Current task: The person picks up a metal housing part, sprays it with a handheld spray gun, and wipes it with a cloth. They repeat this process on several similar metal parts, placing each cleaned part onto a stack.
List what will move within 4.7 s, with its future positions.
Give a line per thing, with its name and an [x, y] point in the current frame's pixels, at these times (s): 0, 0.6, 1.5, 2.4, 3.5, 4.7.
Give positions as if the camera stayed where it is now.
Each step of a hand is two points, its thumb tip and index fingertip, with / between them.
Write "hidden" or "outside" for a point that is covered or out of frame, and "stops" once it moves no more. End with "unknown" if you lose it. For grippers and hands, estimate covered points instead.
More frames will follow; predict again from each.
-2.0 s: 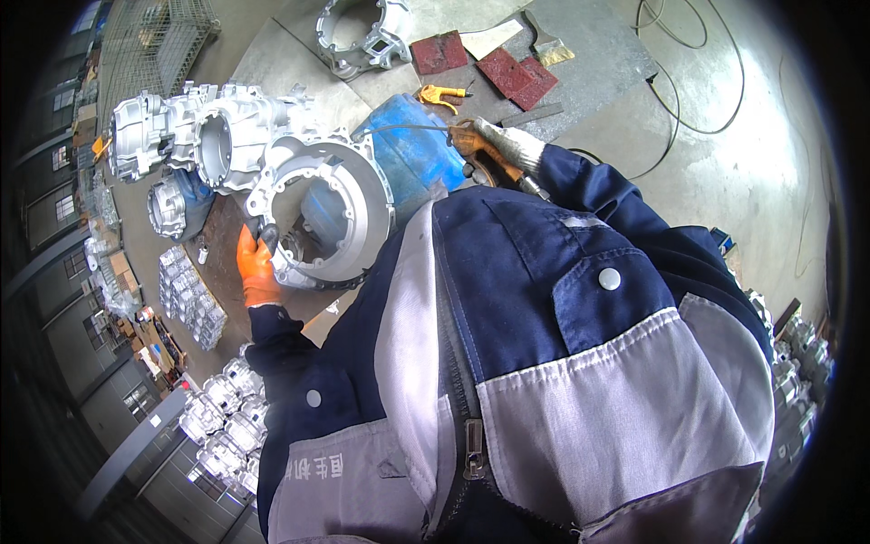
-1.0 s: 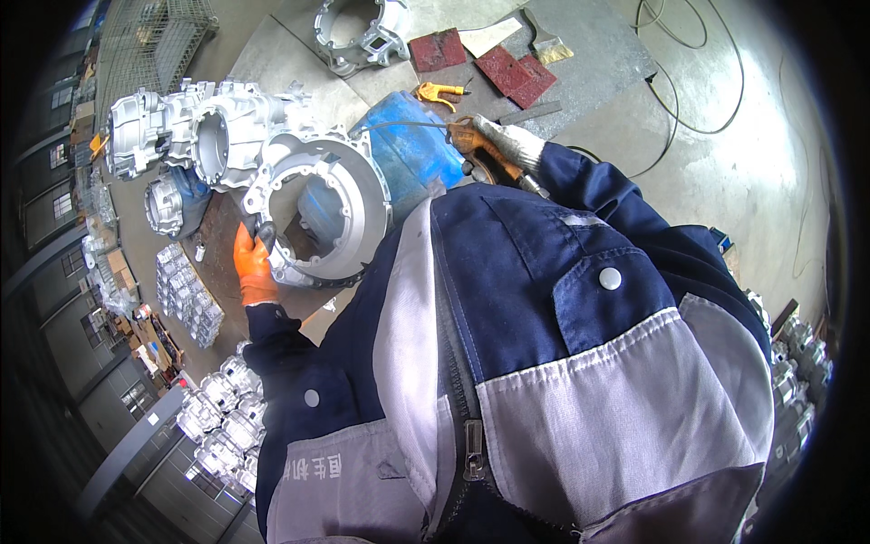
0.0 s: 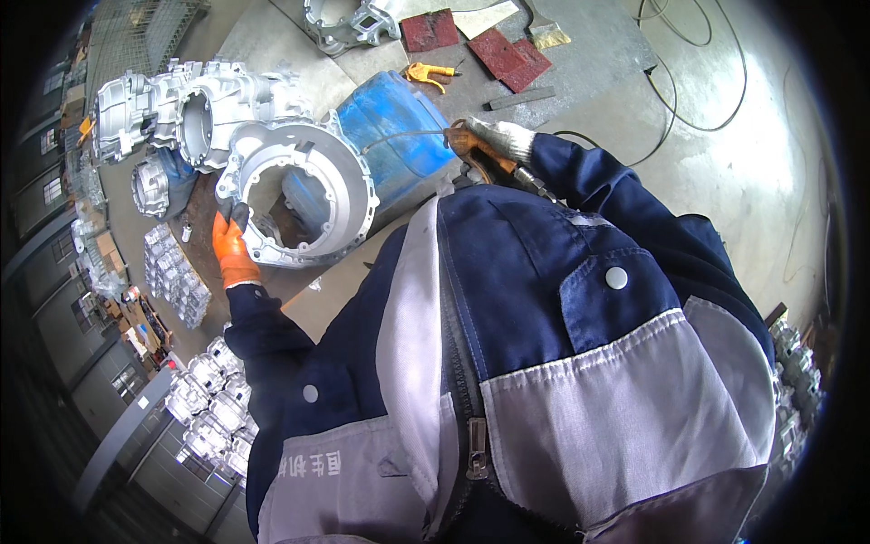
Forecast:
orange spray gun with long nozzle: [470, 144] [469, 146] [469, 145] [482, 161] [499, 174] [498, 175]
right hand: [465, 115]/[449, 135] [461, 117]/[447, 139] [462, 112]/[448, 135] [476, 132]/[465, 170] [487, 147]/[481, 176] [483, 145]/[480, 175]

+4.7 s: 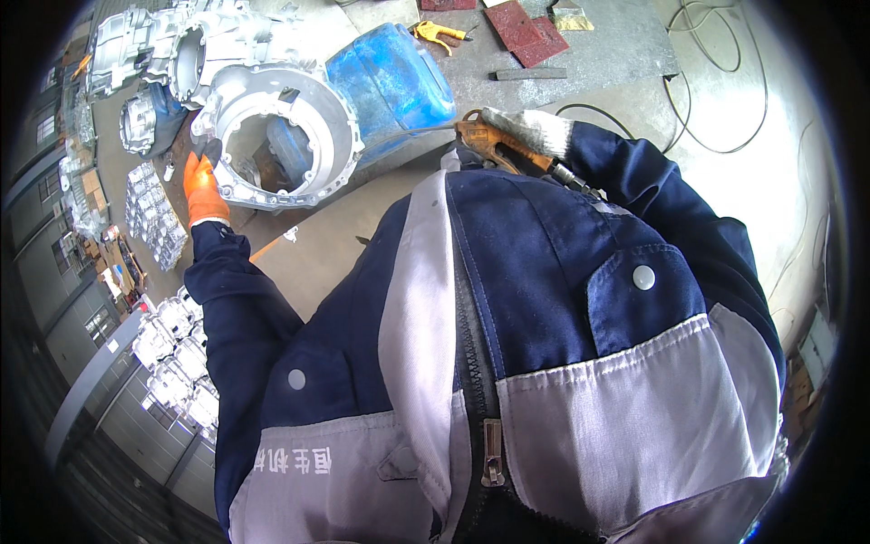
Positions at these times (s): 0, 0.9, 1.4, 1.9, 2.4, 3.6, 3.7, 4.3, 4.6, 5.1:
orange spray gun with long nozzle: [491, 140] [492, 142] [491, 140] [489, 140] [490, 138] [481, 119] [479, 119] [474, 117] [478, 108] [469, 92]
left hand: [207, 153]/[203, 145] [200, 157]/[200, 148] [206, 152]/[205, 144] [194, 159]/[204, 152] [188, 167]/[201, 155] [214, 147]/[214, 137] [214, 148]/[214, 137] [214, 147]/[214, 135] [214, 148]/[215, 136] [224, 151]/[220, 137]
right hand: [480, 106]/[472, 138] [489, 126]/[494, 144] [493, 112]/[475, 140] [482, 111]/[474, 143] [483, 110]/[472, 140] [483, 94]/[482, 124] [481, 94]/[478, 124] [475, 90]/[467, 120] [475, 82]/[465, 111] [474, 66]/[458, 92]

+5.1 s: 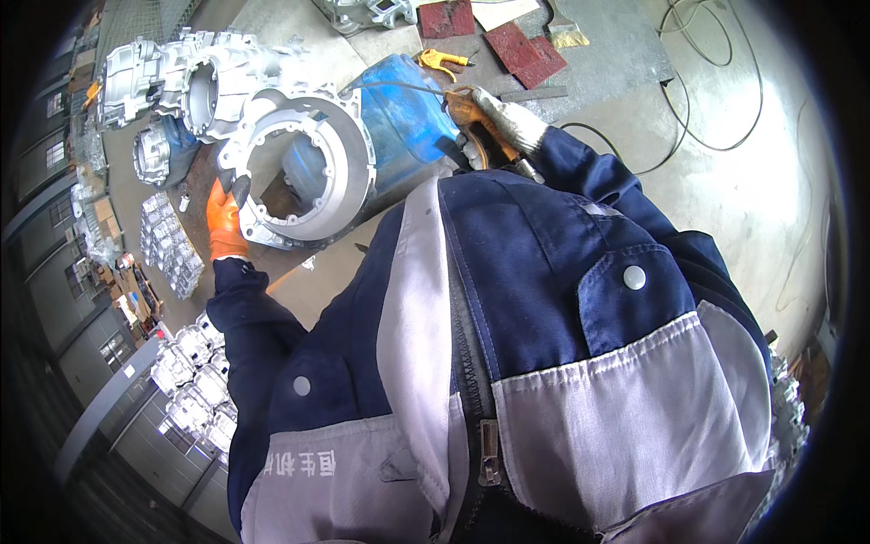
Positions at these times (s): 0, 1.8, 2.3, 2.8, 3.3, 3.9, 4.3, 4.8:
large round aluminum housing: [299, 167] [356, 144] [378, 214] [446, 316] [527, 347] [732, 358] [745, 410] [725, 392]
orange spray gun with long nozzle: [473, 118] [512, 45] [464, 49] [380, 162] [386, 264] [446, 300] [508, 338] [535, 354]
left hand: [245, 183]/[240, 169] [307, 192]/[304, 186] [370, 243]/[378, 242] [436, 354]/[446, 342] [525, 391]/[538, 366] [755, 356]/[756, 362] [773, 422]/[757, 425] [763, 394]/[747, 401]
right hand: [475, 94]/[462, 119] [492, 34]/[491, 50] [421, 36]/[426, 51] [354, 182]/[372, 187] [387, 277]/[402, 273] [451, 298]/[456, 299] [511, 339]/[518, 334] [545, 349]/[549, 340]

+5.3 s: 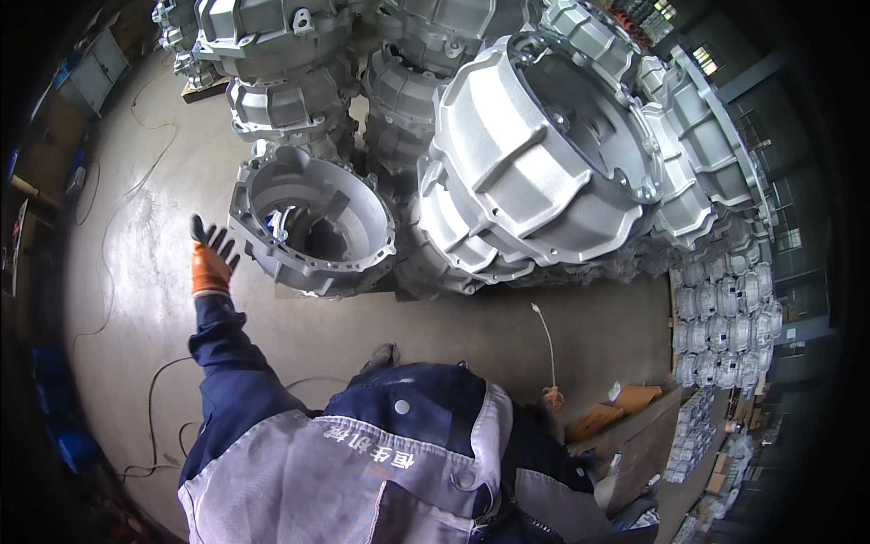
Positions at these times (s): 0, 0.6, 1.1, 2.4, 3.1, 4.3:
large round aluminum housing: [313, 220] [299, 226] [299, 228] [323, 212] [360, 242] hidden
orange spray gun with long nozzle: [553, 400] [542, 400] [539, 413] [530, 421] [531, 487] [441, 534]
left hand: [201, 222]/[218, 222] [233, 229]/[225, 231] [234, 236]/[232, 243] [291, 271]/[282, 255] [414, 331]/[411, 304] outside
right hand: [545, 401]/[536, 404] [536, 401]/[526, 403] [534, 410]/[522, 412] [525, 422]/[515, 422] [536, 492]/[533, 474] [436, 542]/[444, 529]

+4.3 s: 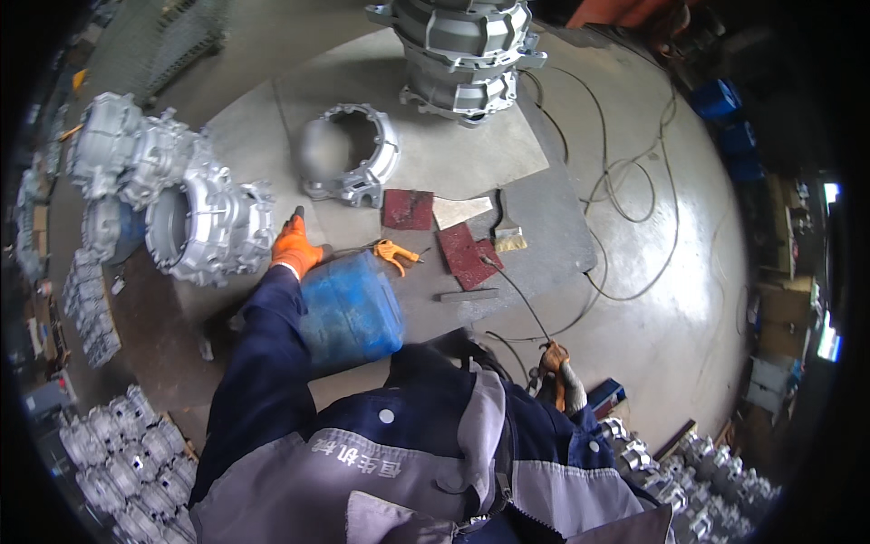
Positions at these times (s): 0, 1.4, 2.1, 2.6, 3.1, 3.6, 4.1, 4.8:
aluminum housing with square side opening: [349, 155] [330, 195] [303, 324] [307, 328] [307, 331] [307, 331] [307, 336] [310, 344]
orange spray gun with long nozzle: [555, 364] [549, 360] [368, 251] [364, 331] [330, 336] [323, 331] [331, 331] [353, 336]
left hand: [328, 248]/[297, 211] [307, 166]/[301, 169] [331, 358]/[317, 358] [338, 361]/[329, 358] [340, 360]/[330, 356] [341, 359]/[331, 355] [344, 364]/[333, 356] [306, 374]/[282, 363]
right hand: [566, 362]/[541, 360] [574, 351]/[537, 344] [359, 235]/[358, 263] [332, 335]/[354, 329] [320, 342]/[361, 342] [315, 339]/[359, 337] [328, 340]/[370, 334] [363, 355]/[360, 322]

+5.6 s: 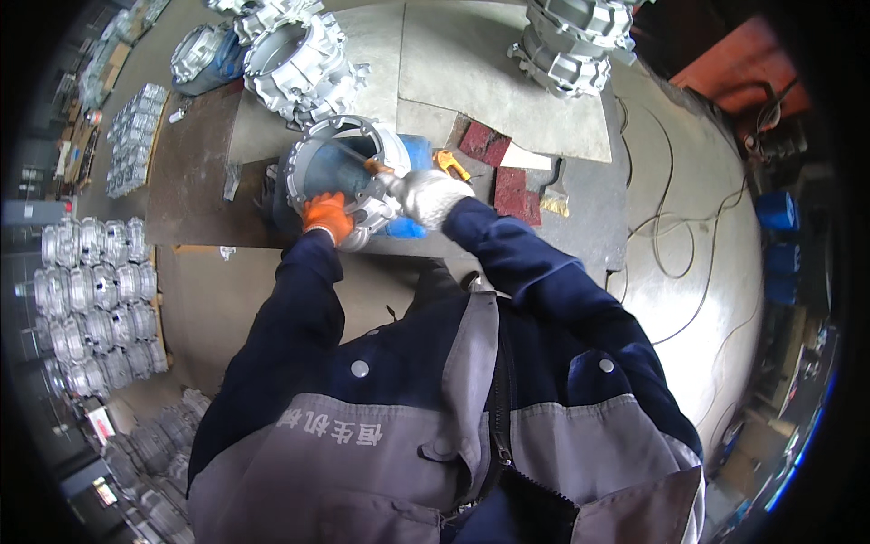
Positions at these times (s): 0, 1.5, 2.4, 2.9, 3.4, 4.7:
orange spray gun with long nozzle: [382, 174] [519, 264] [507, 264] [508, 265] [508, 263] [515, 269]
right hand: [383, 182]/[411, 202] [531, 246]/[511, 245] [521, 243]/[497, 249] [523, 248]/[500, 251] [522, 245]/[497, 250] [528, 248]/[505, 253]

